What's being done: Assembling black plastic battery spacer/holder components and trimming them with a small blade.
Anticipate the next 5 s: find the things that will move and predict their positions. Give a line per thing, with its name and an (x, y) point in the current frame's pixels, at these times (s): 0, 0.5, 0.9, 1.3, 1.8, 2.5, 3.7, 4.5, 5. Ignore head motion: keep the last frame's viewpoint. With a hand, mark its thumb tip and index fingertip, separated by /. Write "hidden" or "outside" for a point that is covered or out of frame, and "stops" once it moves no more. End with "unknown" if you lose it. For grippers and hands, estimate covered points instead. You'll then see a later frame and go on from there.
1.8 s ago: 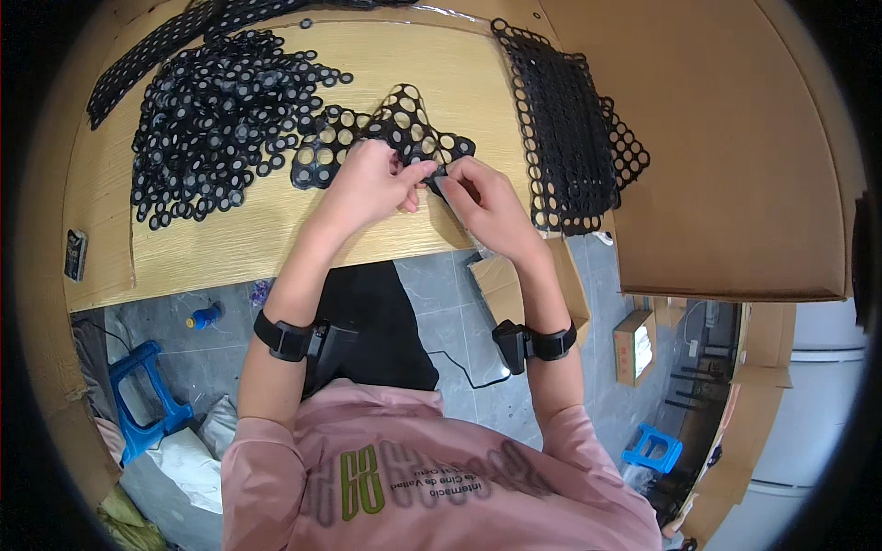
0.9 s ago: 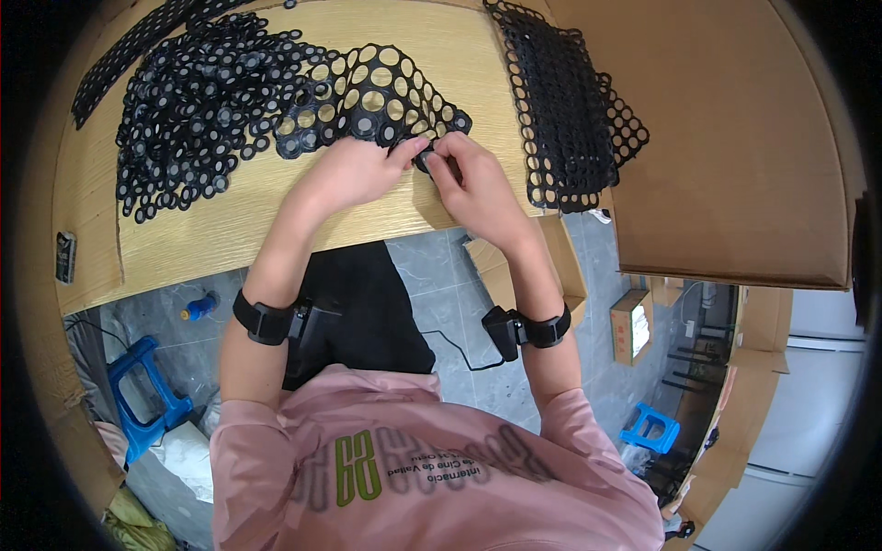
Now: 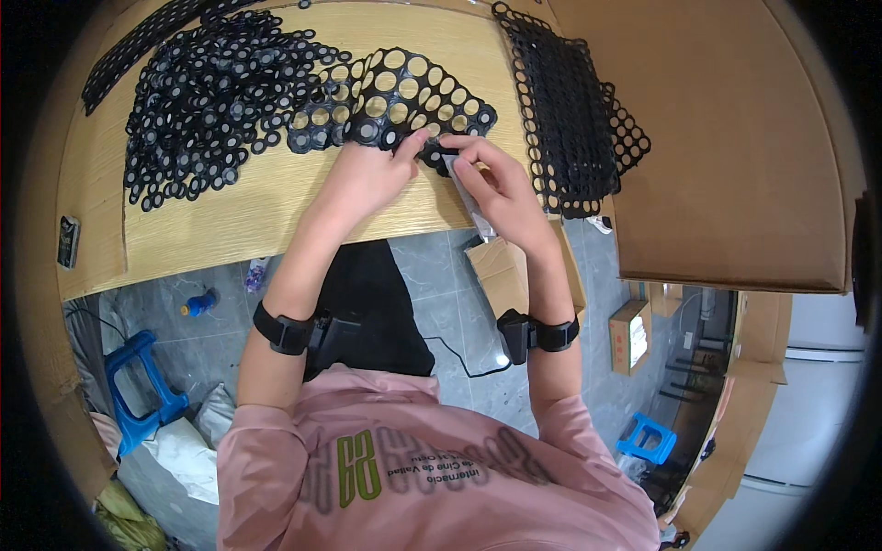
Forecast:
black perforated spacer sheet: (397, 99) (394, 98) (376, 104) (388, 102) (388, 102) (384, 105) (393, 117) (392, 126) (384, 124)
small metal blade: (469, 197) (485, 189) (481, 191) (474, 198) (471, 204) (459, 195) hidden hidden hidden
left hand: (423, 140)/(415, 141) (431, 150)/(427, 162) (435, 140)/(428, 165) (437, 155)/(423, 181) (438, 151)/(424, 182) (438, 155)/(425, 179) (423, 160)/(429, 148) (331, 137)/(323, 121) (332, 134)/(318, 110)
right hand: (456, 164)/(460, 170) (480, 155)/(475, 161) (475, 152)/(466, 161) (464, 159)/(459, 169) (459, 166)/(458, 177) (451, 166)/(457, 172) (444, 159)/(445, 153) (539, 157)/(544, 160) (402, 71)/(427, 49)

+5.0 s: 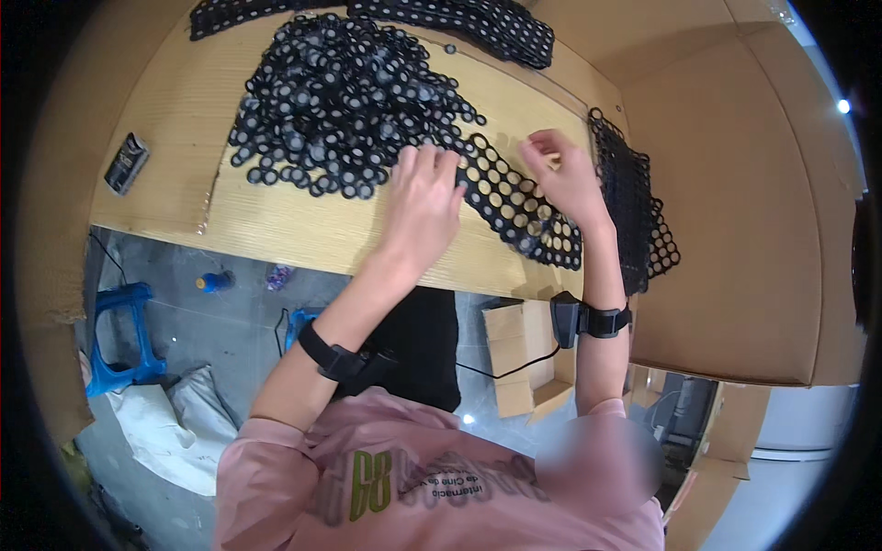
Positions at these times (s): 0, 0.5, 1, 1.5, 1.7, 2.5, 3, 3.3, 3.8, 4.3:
black perforated spacer sheet: (507, 197) (505, 189) (547, 171) (538, 161) (535, 162) (523, 147) (534, 150) (529, 143) (539, 171) (497, 174)
left hand: (458, 188)/(455, 163) (456, 161)/(451, 140) (447, 97)/(448, 78) (450, 95)/(451, 84) (448, 105)/(453, 100) (436, 124)/(443, 123) (422, 95)/(426, 96) (419, 93)/(415, 98) (388, 59)/(390, 62) (440, 108)/(454, 93)
right hand: (523, 153)/(542, 137) (484, 142)/(496, 136) (496, 100)/(508, 97) (474, 113)/(469, 112) (470, 114)/(463, 113) (457, 133)/(452, 136) (464, 123)/(460, 125) (459, 125)/(459, 125) (475, 116)/(479, 119) (470, 123)/(470, 115)

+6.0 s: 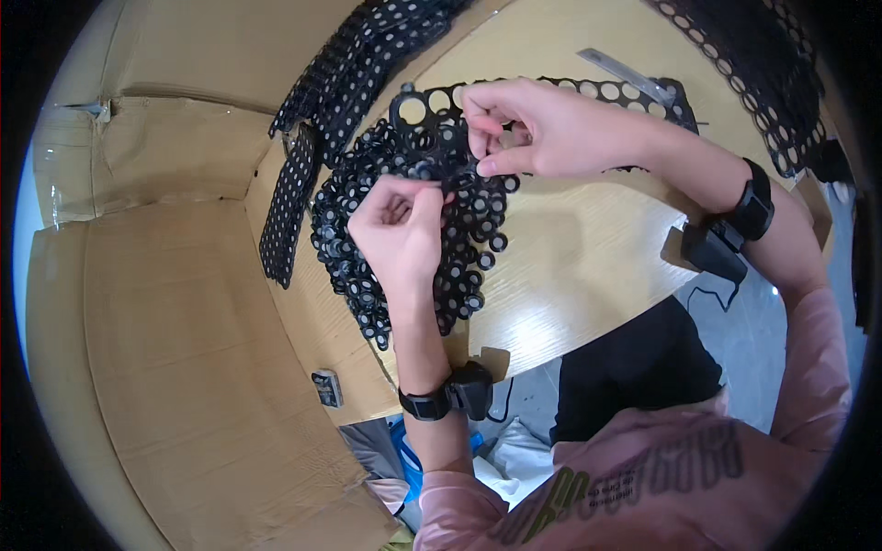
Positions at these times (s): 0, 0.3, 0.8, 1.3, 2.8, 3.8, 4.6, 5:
black perforated spacer sheet: (572, 92) (589, 93) (560, 154) (558, 169) (555, 179) stops
left hand: (429, 188)/(434, 185) (371, 196)/(379, 205) (452, 174)/(445, 158) (470, 173)/(454, 156) (439, 183)/(442, 180) (462, 182)/(466, 165) (477, 182)/(468, 166) (483, 181)/(476, 165)
right hand: (478, 169)/(501, 131) (488, 143)/(503, 121) (477, 140)/(491, 121) (492, 159)/(474, 133) (492, 173)/(485, 128) (500, 152)/(488, 124) (506, 146)/(486, 136) (504, 155)/(484, 141)

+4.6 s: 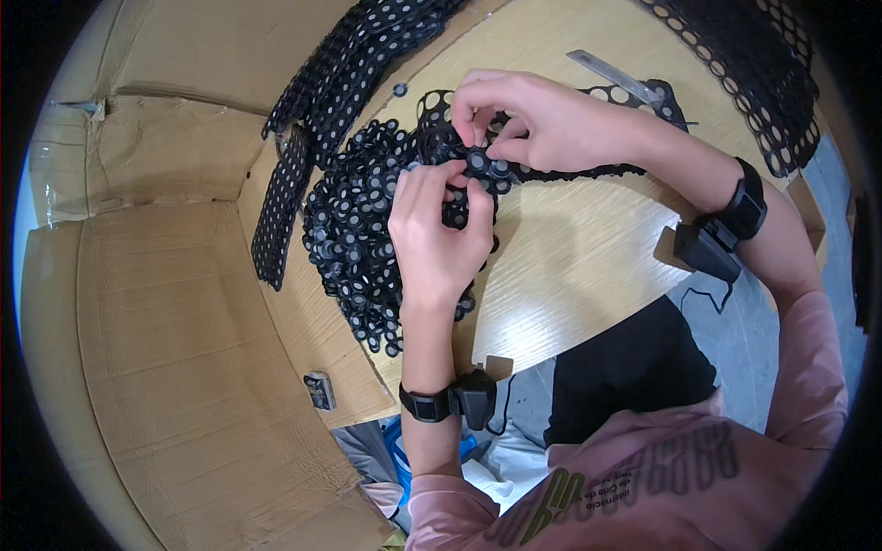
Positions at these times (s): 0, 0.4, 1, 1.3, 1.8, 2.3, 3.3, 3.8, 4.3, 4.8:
black perforated spacer sheet: (544, 174) (545, 178) (549, 183) (546, 189) (549, 193) (549, 193) (548, 195) (547, 192) (548, 178) (540, 190)
left hand: (470, 186)/(462, 169) (477, 184)/(469, 168) (484, 188)/(472, 174) (485, 191)/(474, 179) (488, 198)/(483, 188) (483, 203)/(477, 191) (477, 208)/(474, 193) (470, 206)/(470, 195) (444, 194)/(450, 192) (415, 198)/(424, 209)
right hand: (500, 150)/(480, 139) (497, 159)/(478, 145) (497, 169)/(470, 149) (498, 176)/(471, 158) (500, 187)/(473, 163) (494, 186)/(466, 158) (496, 190)/(461, 159) (498, 193)/(463, 153) (496, 177)/(466, 138) (491, 182)/(466, 153)

